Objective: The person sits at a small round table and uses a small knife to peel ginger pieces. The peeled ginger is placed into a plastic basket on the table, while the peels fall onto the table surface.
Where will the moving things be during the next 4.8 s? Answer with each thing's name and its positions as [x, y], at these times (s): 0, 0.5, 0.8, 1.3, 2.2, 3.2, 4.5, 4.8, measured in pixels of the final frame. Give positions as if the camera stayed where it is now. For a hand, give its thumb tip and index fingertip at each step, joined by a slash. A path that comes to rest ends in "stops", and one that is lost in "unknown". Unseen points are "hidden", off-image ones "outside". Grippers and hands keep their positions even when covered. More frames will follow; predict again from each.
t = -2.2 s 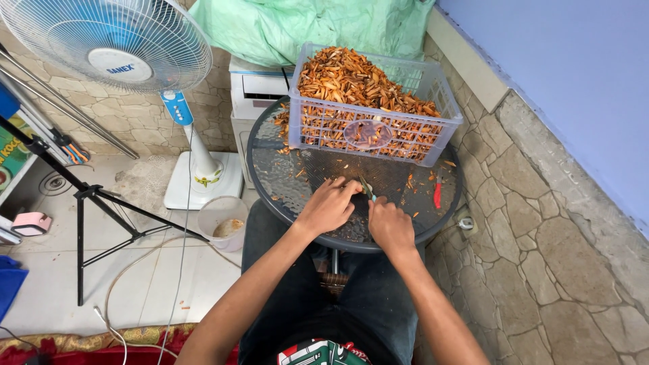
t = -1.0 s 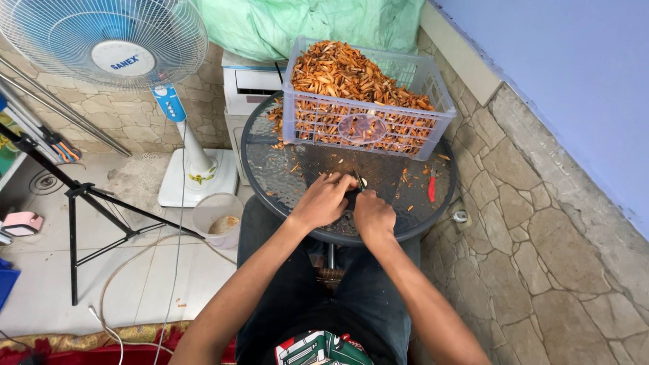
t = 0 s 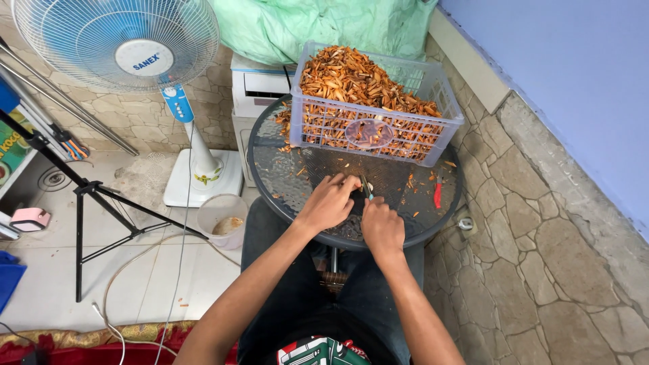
right hand: [368, 203]/[381, 201] [368, 199]/[380, 205] [369, 204]/[379, 208] [367, 205]/[377, 211] [372, 205]/[383, 204] [369, 205]/[379, 205] [370, 204]/[381, 215] [373, 206]/[384, 214]

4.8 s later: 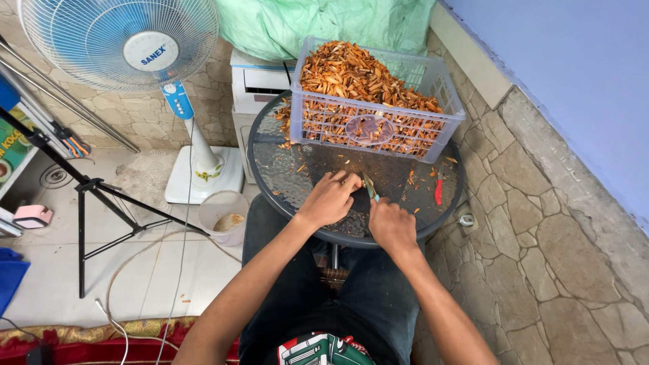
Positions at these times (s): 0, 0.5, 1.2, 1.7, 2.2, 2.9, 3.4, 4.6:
small knife with light blue handle: [374, 195] [372, 195] [368, 187] [386, 188] [413, 184] [424, 186] [423, 204] [425, 201]
left hand: [350, 197]/[356, 190] [351, 198]/[357, 189] [352, 197]/[356, 189] [352, 196]/[358, 188] [354, 185]/[353, 180] [354, 180]/[354, 180] [337, 176]/[338, 170] [332, 182]/[335, 175]
right hand: [373, 203]/[384, 211] [372, 202]/[382, 211] [366, 195]/[378, 206] [392, 189]/[391, 206] [413, 191]/[421, 193] [421, 196]/[432, 186] [428, 176]/[435, 176] [406, 178]/[407, 178]

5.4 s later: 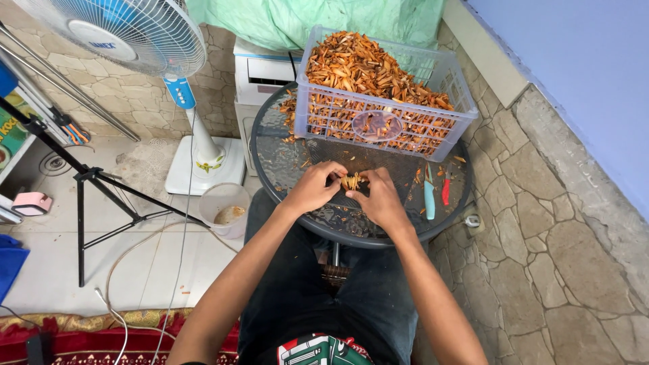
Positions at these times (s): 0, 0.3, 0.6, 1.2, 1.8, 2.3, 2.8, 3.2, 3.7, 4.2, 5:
ginger piece: [352, 181] [351, 181] [353, 177] [356, 177] [359, 178] [354, 177] [353, 177] [355, 175] [377, 92] hidden hidden
left hand: [339, 182]/[346, 174] [341, 187]/[345, 175] [348, 180]/[352, 166] [348, 174]/[351, 172] [350, 178]/[348, 176] [349, 179]/[347, 178] [348, 179]/[344, 176] [349, 174]/[343, 171] [368, 96]/[368, 98] [374, 81]/[376, 72] [406, 95]/[401, 91]
right hand: [349, 193]/[361, 177] [347, 190]/[353, 175] [352, 184]/[354, 167] [354, 183]/[350, 172] [354, 182]/[352, 174] [354, 180]/[350, 174] [355, 181]/[350, 174] [356, 178]/[349, 170] [380, 99]/[378, 90] [404, 80]/[399, 81] [429, 102]/[431, 100]

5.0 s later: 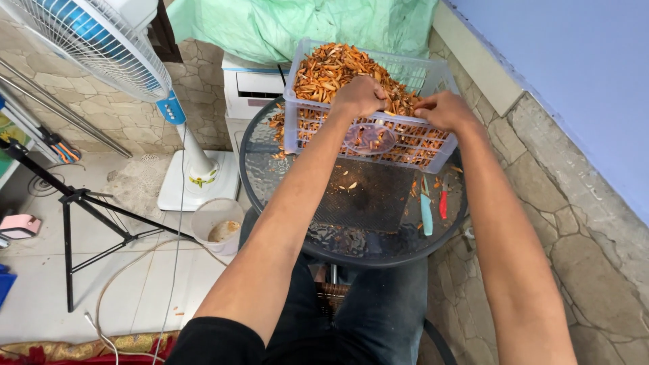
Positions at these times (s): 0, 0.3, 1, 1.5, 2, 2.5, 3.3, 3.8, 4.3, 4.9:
small knife with light blue handle: [425, 207] [425, 207] [425, 207] [425, 207] [425, 207] [425, 207] [425, 207] [425, 207] [392, 197] [368, 198]
ginger piece: hidden hidden hidden [409, 110] [413, 111] [408, 117] [342, 198] [346, 200] stops
left hand: [390, 105]/[385, 101] [390, 107]/[389, 104] [387, 99]/[382, 93] [387, 95]/[381, 92] [383, 92]/[378, 90] [384, 78]/[377, 96] [348, 198]/[352, 185] [348, 205]/[355, 193] [349, 203]/[351, 194] [347, 199]/[350, 190]
right hand: [413, 111]/[416, 108] [407, 105]/[408, 105] [403, 113]/[406, 113] [405, 107]/[411, 108] [406, 109]/[411, 114] [424, 107]/[411, 125] [397, 194]/[404, 194] [417, 199]/[436, 192] [387, 205]/[388, 204] [366, 207]/[368, 207]

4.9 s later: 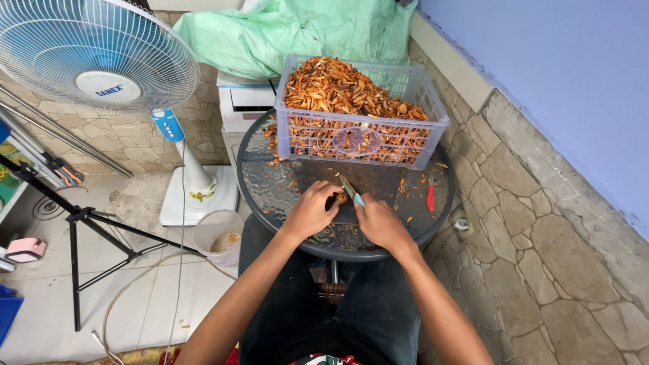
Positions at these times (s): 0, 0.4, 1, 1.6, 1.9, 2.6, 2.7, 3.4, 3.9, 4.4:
small knife with light blue handle: [355, 196] [353, 196] [349, 195] [347, 194] [344, 184] [344, 175] [343, 175] [341, 176] [341, 186] [349, 198]
ginger piece: [340, 198] [341, 198] [340, 199] [341, 196] [339, 188] [341, 177] stops
left hand: [337, 201]/[341, 191] [339, 200]/[341, 191] [339, 200]/[339, 199] [339, 201]/[339, 200] [342, 192]/[340, 190] [341, 180]/[341, 176] [340, 178]/[342, 174] [334, 179]/[339, 178] [332, 179]/[337, 177] [337, 182]/[339, 175]
right hand: [357, 207]/[360, 207] [352, 208]/[360, 206] [350, 210]/[360, 200] [350, 208]/[358, 197] [347, 198]/[357, 186] [348, 185]/[358, 179] [348, 186]/[358, 181] [353, 190]/[356, 177] [353, 198]/[360, 193] [355, 209]/[365, 206]

